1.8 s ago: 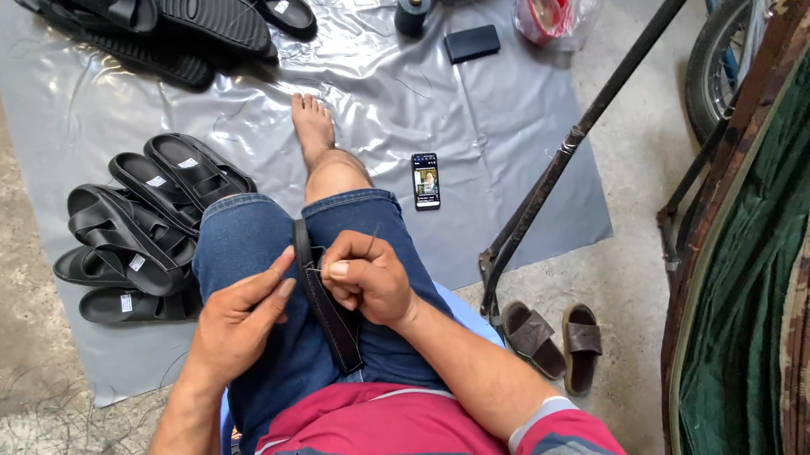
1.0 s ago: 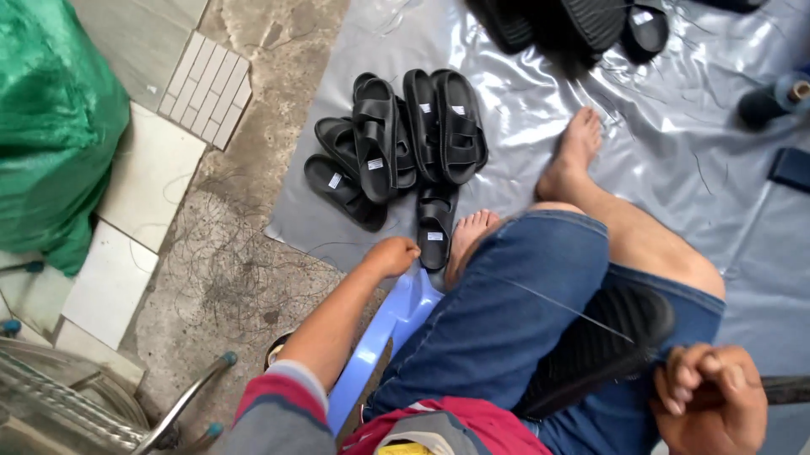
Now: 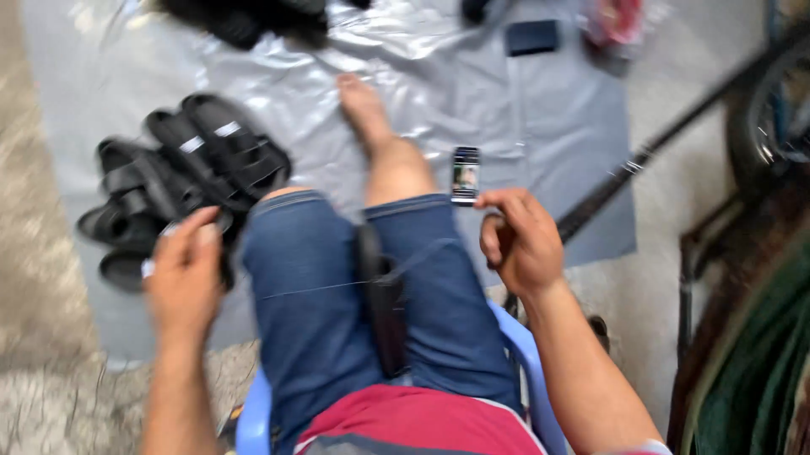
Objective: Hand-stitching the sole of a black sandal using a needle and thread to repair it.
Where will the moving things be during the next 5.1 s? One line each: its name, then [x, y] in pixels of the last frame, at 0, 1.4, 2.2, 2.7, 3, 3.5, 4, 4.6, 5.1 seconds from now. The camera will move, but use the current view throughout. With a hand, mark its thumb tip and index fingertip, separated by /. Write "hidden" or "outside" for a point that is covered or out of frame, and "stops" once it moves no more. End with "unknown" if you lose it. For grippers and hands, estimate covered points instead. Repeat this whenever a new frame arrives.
black sandal with white stitching: [382, 301] [350, 313] [389, 313] [389, 313] [389, 313] [389, 313] [389, 313] [389, 313] [368, 270]
left hand: [210, 232]/[212, 212] [383, 348]/[286, 331] [397, 377]/[362, 311] [336, 395]/[337, 380] [240, 365]/[253, 355] [235, 381]/[243, 366] outside [389, 385]/[344, 277] [366, 299]/[326, 238]
right hand: [508, 197]/[487, 201] [539, 284]/[534, 291] [469, 407]/[464, 385] [455, 352]/[450, 344] [464, 306]/[463, 312] [254, 3]/[340, 21] [454, 211]/[447, 212] [523, 271]/[522, 258] [508, 280]/[502, 276]

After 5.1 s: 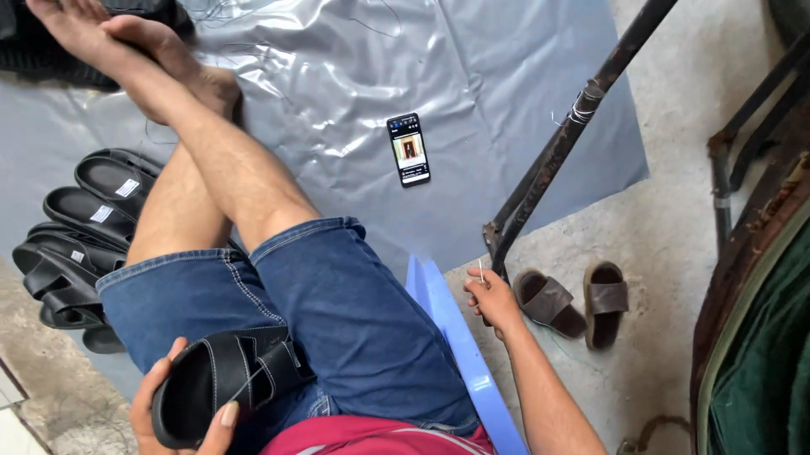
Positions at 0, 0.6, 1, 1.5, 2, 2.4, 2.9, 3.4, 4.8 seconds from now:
black sandal with white stitching: [230, 379] [263, 382] [282, 393] [267, 374] [301, 357] [301, 357] [301, 357] [301, 357] [266, 336]
stitching awl with dark handle: hidden hidden hidden [728, 372] [540, 357] [339, 340] hidden hidden [346, 363]
black sandal with white sticker: [218, 299] [218, 299] [218, 299] [218, 299] [218, 299] [218, 299] [218, 299] [207, 278] hidden
left hand: [236, 411]/[165, 364] [280, 416]/[214, 354] [289, 414]/[243, 381] [271, 409]/[218, 347] [238, 435]/[247, 417] outside [196, 353]/[205, 339] [204, 288]/[198, 276] outside/[311, 436]
right hand: [469, 281]/[467, 273] [462, 291]/[459, 281] [490, 327]/[485, 311] [721, 343]/[777, 347] [682, 319]/[687, 301] [311, 347]/[304, 300] [325, 315]/[310, 286] [302, 330]/[292, 296] [294, 351]/[299, 302]

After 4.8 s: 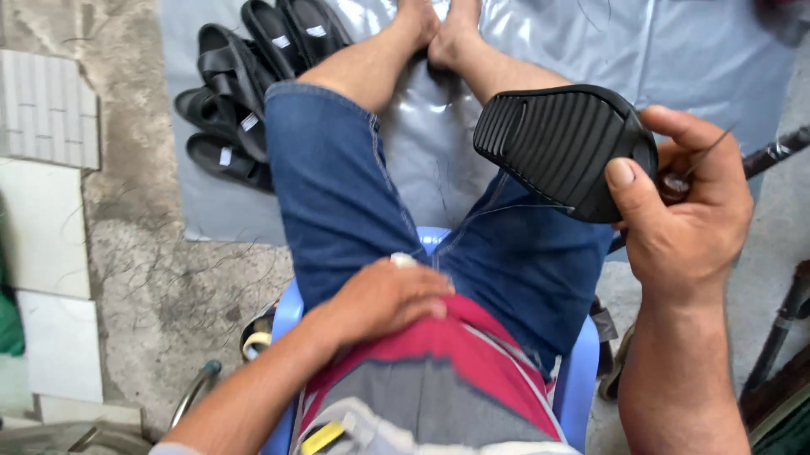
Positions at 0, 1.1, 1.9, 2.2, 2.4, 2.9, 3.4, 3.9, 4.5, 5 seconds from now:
black sandal with white stitching: [566, 149] [514, 289] [456, 214] [471, 218] stops
red thread snips: hidden hidden hidden [463, 338] [473, 316] [524, 274] [506, 282] [502, 296] [501, 275] [493, 204]
stitching awl with dark handle: [675, 185] hidden hidden [535, 322] [528, 337] [554, 289] [540, 294] [535, 312] [532, 293] hidden
left hand: [442, 310]/[453, 291] [454, 360]/[467, 343] [463, 357]/[466, 350] [449, 339]/[454, 330] [455, 315]/[457, 307] [474, 248]/[485, 213] [482, 224]/[494, 214] [486, 216]/[510, 195] [438, 207]/[448, 200] [433, 205]/[443, 198]
right hand: [617, 160]/[656, 118] [559, 299]/[561, 258] [478, 125]/[472, 117] [503, 310]/[493, 302] [486, 342]/[490, 318] [527, 284]/[527, 265] [515, 287]/[505, 264] [498, 306]/[489, 276] [492, 289]/[494, 257] [486, 213]/[495, 186]

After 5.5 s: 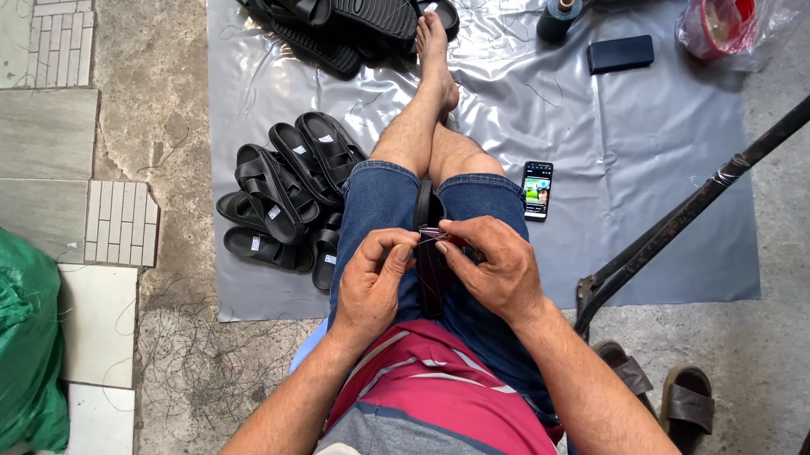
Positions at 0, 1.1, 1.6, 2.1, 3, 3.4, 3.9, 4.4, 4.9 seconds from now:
black sandal with white stitching: [430, 253] [430, 253] [462, 239] [504, 262] [497, 263] [501, 266] [500, 266] [499, 275] [469, 258]
red thread snips: [440, 235] [470, 289] [536, 281] [611, 288] [599, 307] [595, 314] [591, 317] [630, 280] [538, 331]
stitching awl with dark handle: hidden [498, 303] [559, 300] [651, 313] hidden hidden hidden [660, 299] hidden
left hand: [405, 245]/[411, 242] [306, 278]/[270, 247] [455, 253]/[454, 220] [546, 286]/[547, 283] [543, 291]/[542, 293] [553, 296]/[553, 303] [554, 299]/[551, 307] [545, 314]/[541, 320] [439, 298]/[456, 281]
right hand: [439, 240]/[440, 222] [459, 290]/[462, 268] [517, 288]/[526, 263] [597, 296]/[603, 268] [593, 320]/[584, 293] [594, 329]/[596, 308] [586, 331]/[592, 314] [600, 287]/[624, 271] [530, 323]/[522, 307]

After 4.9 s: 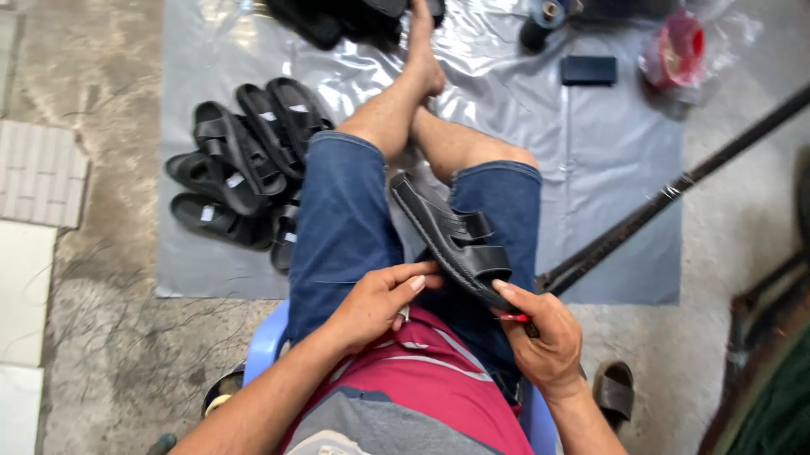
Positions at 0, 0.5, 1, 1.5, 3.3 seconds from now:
black sandal with white stitching: [453, 243] [429, 229] [618, 186] [666, 297] [599, 245]
red thread snips: [516, 317] [488, 317] [636, 260] [695, 322] hidden
left hand: [422, 280]/[437, 265] [409, 278]/[423, 249] [432, 292]/[443, 290] [460, 274]/[468, 285] [234, 208]/[242, 219]
right hand: [507, 310]/[504, 293] [480, 306]/[476, 294] [617, 247]/[636, 239] [681, 314]/[694, 313] [437, 1]/[427, 2]

